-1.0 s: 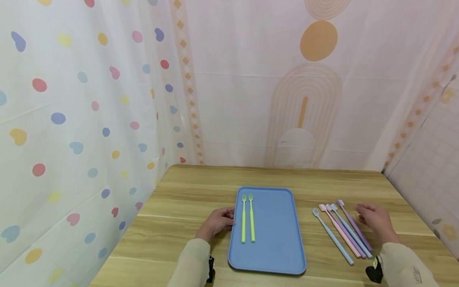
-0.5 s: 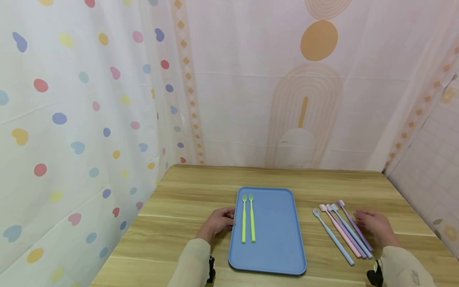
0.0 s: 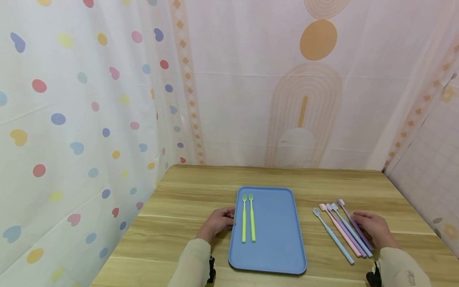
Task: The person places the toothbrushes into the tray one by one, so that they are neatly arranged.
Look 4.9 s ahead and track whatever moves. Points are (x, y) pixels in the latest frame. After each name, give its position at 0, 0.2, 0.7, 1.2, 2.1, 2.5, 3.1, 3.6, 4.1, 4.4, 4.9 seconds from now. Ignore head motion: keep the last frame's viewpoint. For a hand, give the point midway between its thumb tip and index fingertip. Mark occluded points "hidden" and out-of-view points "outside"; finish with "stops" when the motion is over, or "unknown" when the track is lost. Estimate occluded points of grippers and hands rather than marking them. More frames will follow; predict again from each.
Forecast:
purple toothbrush: (354, 224) (354, 224) (354, 223) (354, 224) (356, 222) (360, 220) (356, 209) (349, 203) (339, 201) (332, 199) (318, 199)
right hand: (340, 214) (339, 214) (340, 216) (339, 216) (341, 215) (346, 213) (343, 203) (335, 198) (325, 196) (318, 195) (304, 194)

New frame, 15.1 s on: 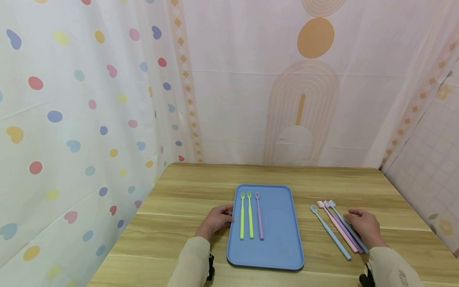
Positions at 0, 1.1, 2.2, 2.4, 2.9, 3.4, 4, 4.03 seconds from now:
light blue toothbrush: (349, 226) (348, 226) (353, 219) (352, 216) (348, 205) (330, 199) (308, 194) (307, 194)
right hand: (335, 211) (332, 216) (339, 210) (339, 207) (334, 198) (316, 192) (295, 187) (294, 187)

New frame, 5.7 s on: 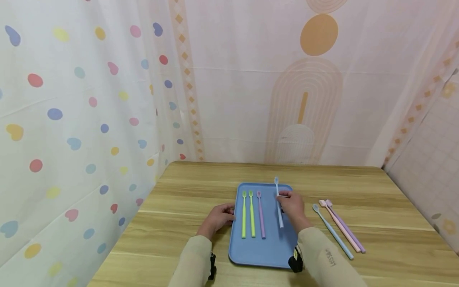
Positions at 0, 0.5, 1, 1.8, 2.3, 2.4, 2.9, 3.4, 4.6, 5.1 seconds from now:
light blue toothbrush: (279, 203) (275, 207) (272, 210) (269, 214) stops
right hand: (267, 195) (263, 199) (260, 202) (257, 206) (256, 208) (256, 208) (255, 208) (255, 205) (275, 194) (286, 190)

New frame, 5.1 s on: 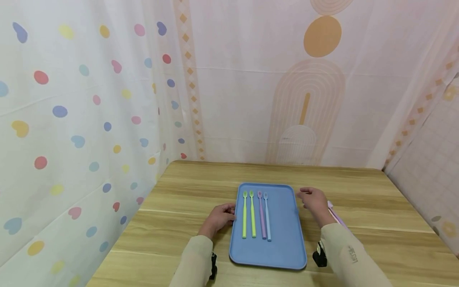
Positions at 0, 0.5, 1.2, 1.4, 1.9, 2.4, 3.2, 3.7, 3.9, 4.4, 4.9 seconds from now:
right hand: (287, 190) (297, 191) (309, 191) (312, 191) (321, 193) (326, 197) (329, 206) (329, 212) stops

